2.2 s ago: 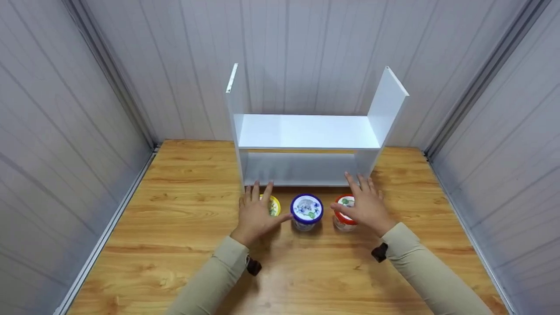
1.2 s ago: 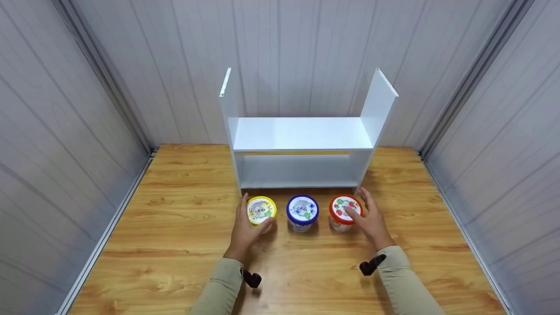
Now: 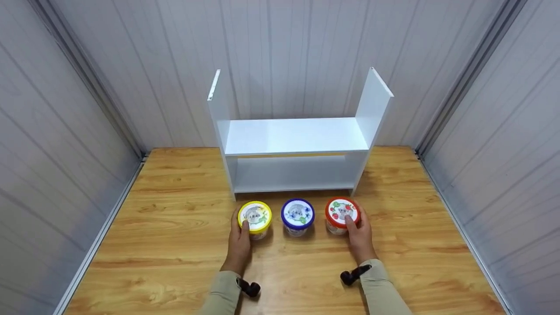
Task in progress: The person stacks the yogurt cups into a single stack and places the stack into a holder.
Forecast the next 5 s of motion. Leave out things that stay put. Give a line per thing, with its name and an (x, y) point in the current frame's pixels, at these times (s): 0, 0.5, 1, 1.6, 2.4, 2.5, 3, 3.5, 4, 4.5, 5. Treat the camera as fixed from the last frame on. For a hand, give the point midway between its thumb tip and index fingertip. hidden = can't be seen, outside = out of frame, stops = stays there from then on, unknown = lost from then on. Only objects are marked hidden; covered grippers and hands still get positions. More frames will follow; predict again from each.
yogurt cup with red lid: (341, 216) (342, 216) (338, 212) (335, 203) (326, 193) (325, 192) (312, 189) (296, 190) (283, 194) (274, 196) (266, 200)
right hand: (349, 206) (348, 207) (345, 201) (343, 193) (331, 182) (331, 181) (318, 178) (302, 179) (288, 182) (278, 186) (270, 188)

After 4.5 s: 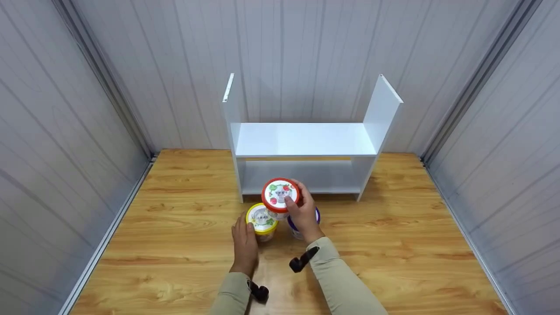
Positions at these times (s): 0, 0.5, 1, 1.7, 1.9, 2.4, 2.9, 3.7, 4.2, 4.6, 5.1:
yogurt cup with red lid: (281, 198) (273, 202) (267, 203) (263, 206) stops
right hand: (286, 187) (278, 189) (272, 191) (268, 192) (267, 193) (265, 192) (271, 190) (293, 187) (305, 193) (308, 199) (305, 207)

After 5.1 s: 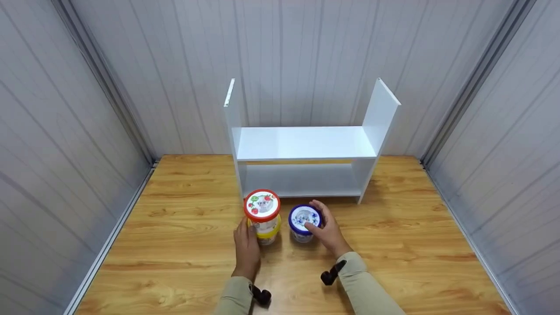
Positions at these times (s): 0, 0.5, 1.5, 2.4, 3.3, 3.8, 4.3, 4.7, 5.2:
yogurt cup with blue lid: (304, 223) (304, 223) (305, 221) (306, 212) (304, 203) (303, 198) (300, 192) (299, 188) (297, 184)
right hand: (306, 210) (306, 216) (307, 214) (309, 204) (307, 195) (306, 189) (303, 184) unknown

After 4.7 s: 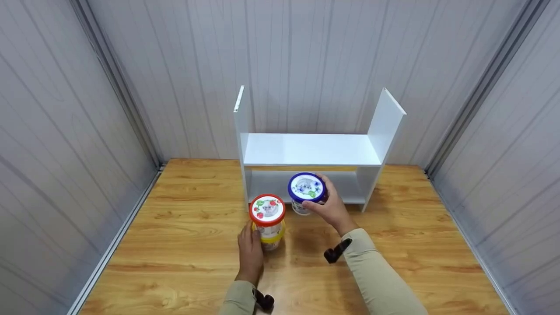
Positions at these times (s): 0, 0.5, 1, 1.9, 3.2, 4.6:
yogurt cup with blue lid: (306, 193) (304, 188) (300, 185) (288, 186) (271, 191) (267, 193)

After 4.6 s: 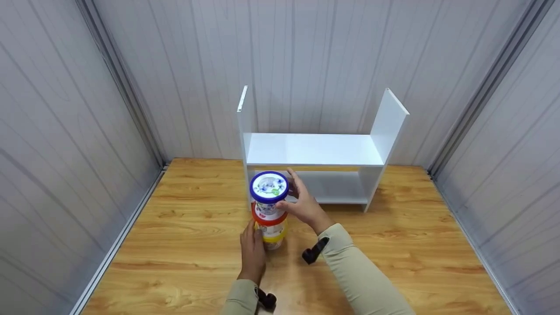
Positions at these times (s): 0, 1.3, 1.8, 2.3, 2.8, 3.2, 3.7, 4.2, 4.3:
left hand: (254, 220) (254, 221) (265, 224) stops
right hand: (278, 182) (340, 179) (367, 173) (381, 168) (381, 162) (380, 158) stops

